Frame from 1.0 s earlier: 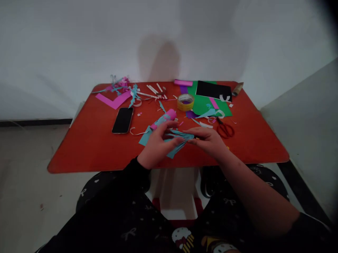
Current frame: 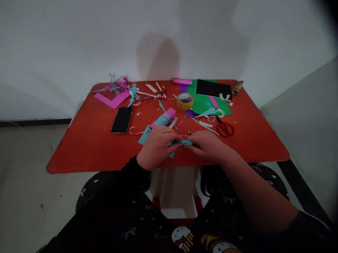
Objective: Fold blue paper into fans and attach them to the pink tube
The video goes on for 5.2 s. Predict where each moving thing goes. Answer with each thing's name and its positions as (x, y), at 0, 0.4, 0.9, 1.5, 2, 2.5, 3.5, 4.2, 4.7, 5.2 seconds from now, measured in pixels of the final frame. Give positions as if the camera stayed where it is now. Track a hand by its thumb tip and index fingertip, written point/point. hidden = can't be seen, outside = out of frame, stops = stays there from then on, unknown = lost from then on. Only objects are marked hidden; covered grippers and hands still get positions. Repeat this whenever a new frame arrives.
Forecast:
pleated blue paper fan: (182, 143) (181, 141) (182, 139) (182, 141) (180, 139) (180, 131) (177, 121) (191, 125) (183, 121) (189, 106)
left hand: (183, 144)/(181, 142) (182, 143)/(183, 139) (181, 141)/(182, 138) (181, 143)/(181, 138) (183, 144)/(183, 133) (176, 131)/(175, 127) (178, 128)/(177, 124) (177, 126)/(177, 122) (183, 125)/(183, 124) (170, 114)/(174, 113)
right hand: (183, 147)/(186, 148) (184, 147)/(184, 149) (183, 142)/(182, 145) (185, 149)/(183, 148) (185, 139)/(186, 145) (186, 135)/(187, 130) (182, 133)/(183, 131) (195, 122)/(193, 121) (198, 117)/(196, 109) (208, 111)/(205, 115)

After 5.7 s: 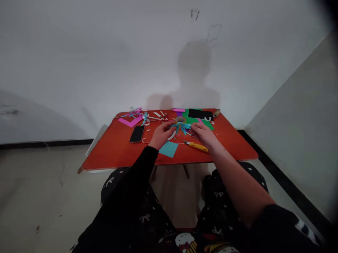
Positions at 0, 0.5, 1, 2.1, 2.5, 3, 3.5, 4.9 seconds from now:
pleated blue paper fan: (182, 127) (179, 132) (181, 140) (175, 142) (175, 141) (175, 144) (178, 136) (184, 135)
left hand: (177, 128)/(176, 123) (178, 133)/(178, 125) (160, 129)/(163, 129) (164, 128)/(167, 128) (173, 131)/(174, 133) (174, 132)/(172, 132) (172, 128)/(164, 125) (176, 134)/(174, 133)
right hand: (190, 126)/(190, 128) (184, 131)/(184, 133) (187, 138)/(191, 142) (183, 140)/(183, 140) (181, 140)/(178, 140) (180, 141)/(177, 143) (178, 136)/(179, 137) (179, 136)/(182, 134)

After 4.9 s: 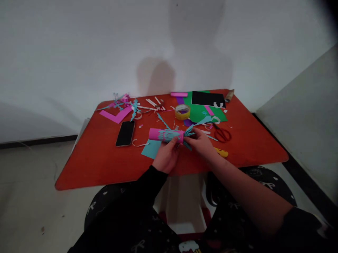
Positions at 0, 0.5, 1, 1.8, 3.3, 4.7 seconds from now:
pink tube with blue decoration: (166, 136) (161, 131) (176, 129) (206, 121) (209, 111) (209, 111)
blue paper square: (153, 150) (153, 150) (153, 150) (153, 150) (177, 149) (179, 161)
yellow utility knife: (221, 153) (221, 153) (221, 153) (221, 153) (207, 149) (187, 151)
left hand: (178, 136)/(175, 134) (171, 132)/(168, 132) (179, 136)/(178, 137) (166, 134)/(166, 129) (174, 162)/(168, 150) (179, 168)/(177, 155)
right hand: (183, 138)/(186, 134) (191, 130)/(193, 129) (188, 140)/(187, 125) (211, 126)/(218, 114) (214, 154)/(213, 150) (191, 152)/(193, 150)

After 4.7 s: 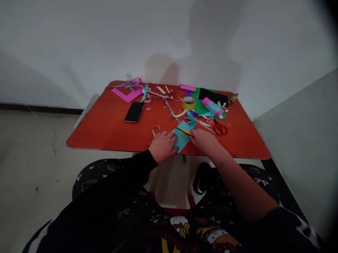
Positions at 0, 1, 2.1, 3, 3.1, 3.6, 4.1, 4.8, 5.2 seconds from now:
blue paper square: (180, 140) (181, 138) (182, 124) (185, 122) (185, 120) (193, 113) (196, 98) (193, 103) (193, 105)
yellow utility knife: (188, 134) (221, 145) (223, 132) stops
left hand: (178, 148)/(177, 137) (178, 148)/(177, 137) (171, 130)/(174, 133) (180, 131)/(182, 133) (180, 131)/(183, 132) (184, 125)/(188, 127) (184, 118)/(186, 118) (185, 121)/(187, 120) (186, 122)/(188, 119)
right hand: (190, 137)/(192, 136) (224, 152)/(225, 153) (193, 123)/(188, 120) (184, 129)/(180, 127) (185, 128)/(181, 127) (190, 124)/(187, 125) (194, 113)/(188, 114) (190, 119)/(189, 121) (190, 118)/(190, 120)

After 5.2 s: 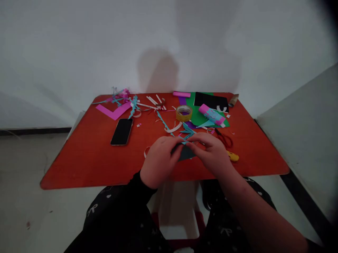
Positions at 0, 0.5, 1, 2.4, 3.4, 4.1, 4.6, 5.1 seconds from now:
blue paper square: (186, 151) (187, 156) (187, 154) (186, 162) (179, 126) (182, 125) stops
left hand: (182, 147)/(184, 142) (184, 147)/(186, 143) (184, 147)/(187, 144) (184, 147)/(185, 148) (183, 141)/(185, 144) (186, 144)/(183, 141) (185, 144)/(183, 144) (181, 139)/(179, 144)

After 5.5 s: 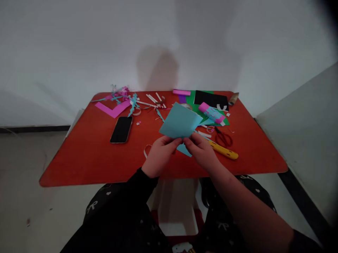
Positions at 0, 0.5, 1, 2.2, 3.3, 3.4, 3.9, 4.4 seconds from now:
blue paper square: (180, 122) (181, 124) (182, 125) (187, 143) (185, 150) stops
left hand: (182, 139)/(179, 147) (184, 140)/(178, 149) (182, 138)/(179, 149) (187, 150)/(191, 136) (184, 149)/(185, 145) (184, 149)/(185, 146) (186, 150)/(190, 146) (185, 151)/(187, 147)
right hand: (182, 139)/(189, 147) (184, 138)/(188, 148) (186, 136)/(192, 149) (189, 144)/(188, 155) (187, 147)/(184, 144) (187, 147)/(184, 145) (190, 147)/(186, 146) (189, 147)/(186, 147)

